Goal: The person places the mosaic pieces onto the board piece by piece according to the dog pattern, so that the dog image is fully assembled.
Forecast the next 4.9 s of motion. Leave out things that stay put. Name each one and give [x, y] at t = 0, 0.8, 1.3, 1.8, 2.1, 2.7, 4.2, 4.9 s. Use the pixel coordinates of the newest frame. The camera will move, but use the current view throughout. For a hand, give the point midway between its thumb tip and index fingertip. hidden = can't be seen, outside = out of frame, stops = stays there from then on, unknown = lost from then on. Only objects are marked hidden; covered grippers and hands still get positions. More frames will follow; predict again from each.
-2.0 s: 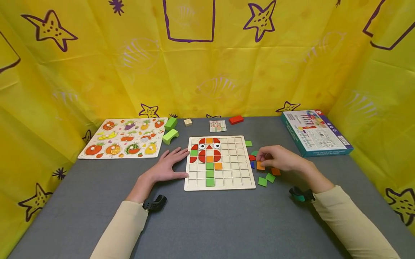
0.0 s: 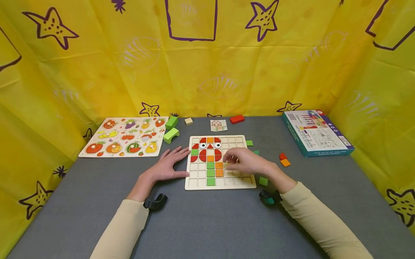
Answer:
orange square tile: [277, 172] [277, 172] [276, 171] [276, 171] [268, 166] [242, 164] [227, 165] [227, 165]
right hand: [223, 167] [264, 163] [273, 171] [273, 172] [266, 165] [239, 161] [247, 155] [281, 162]

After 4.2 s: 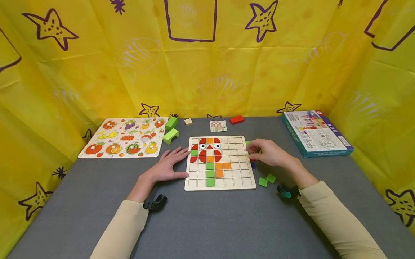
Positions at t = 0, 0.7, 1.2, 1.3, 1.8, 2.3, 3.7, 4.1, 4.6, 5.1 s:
orange square tile: hidden hidden [284, 162] [284, 163] [282, 166] [264, 165] [227, 173] stops
right hand: [247, 155] [281, 162] [283, 164] [282, 164] [280, 168] [262, 165] [223, 175] [233, 165] [249, 146] [248, 143]

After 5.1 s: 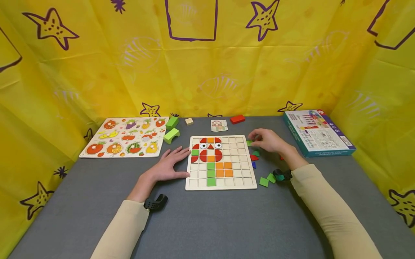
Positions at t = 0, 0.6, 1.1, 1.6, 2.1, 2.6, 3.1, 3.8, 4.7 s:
teal quarter-circle tile: [256, 153] [256, 153] [257, 153] [240, 162] [237, 165] stops
right hand: [249, 142] [254, 155] [255, 154] [237, 161] [232, 165] [233, 162] [245, 142] [247, 143] [248, 145]

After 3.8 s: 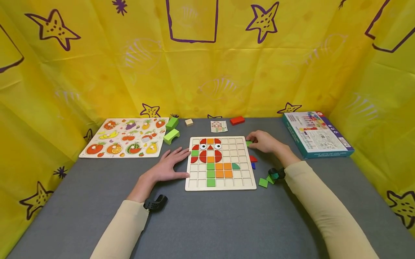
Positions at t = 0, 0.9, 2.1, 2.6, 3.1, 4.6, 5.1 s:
green square tile: [249, 144] [249, 147] [237, 173] stops
green square tile: [270, 180] [270, 180] [270, 180] [270, 180] [270, 180] [270, 177] [251, 177]
right hand: [247, 144] [248, 146] [235, 173] [235, 175] [245, 170] [267, 179] [249, 176]

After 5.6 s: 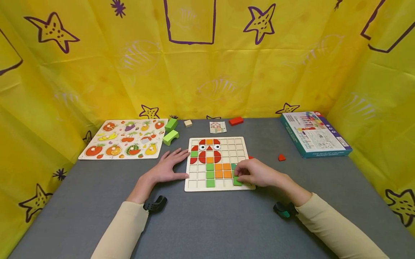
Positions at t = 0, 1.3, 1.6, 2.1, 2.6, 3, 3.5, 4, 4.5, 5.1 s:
red quarter-circle tile: [251, 158] [251, 158] [251, 158] [251, 158] [251, 158] [252, 157] [244, 151] [230, 146] [224, 146] [224, 148]
right hand: [235, 181] [254, 173] [256, 175] [255, 165] [250, 160] [249, 158] [241, 151] [227, 145] [221, 146] [228, 145]

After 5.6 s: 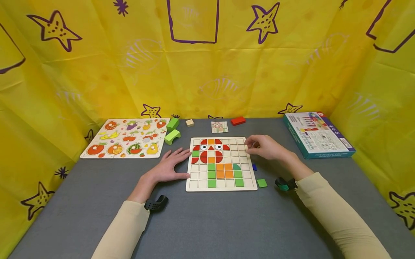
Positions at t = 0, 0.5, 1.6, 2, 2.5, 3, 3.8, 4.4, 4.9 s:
green square tile: [262, 183] [262, 183] [261, 183] [259, 176] [242, 162] [229, 153] stops
right hand: [244, 149] [253, 168] [257, 186] [256, 176] [238, 160] [227, 151] [226, 153] [245, 150] [271, 151]

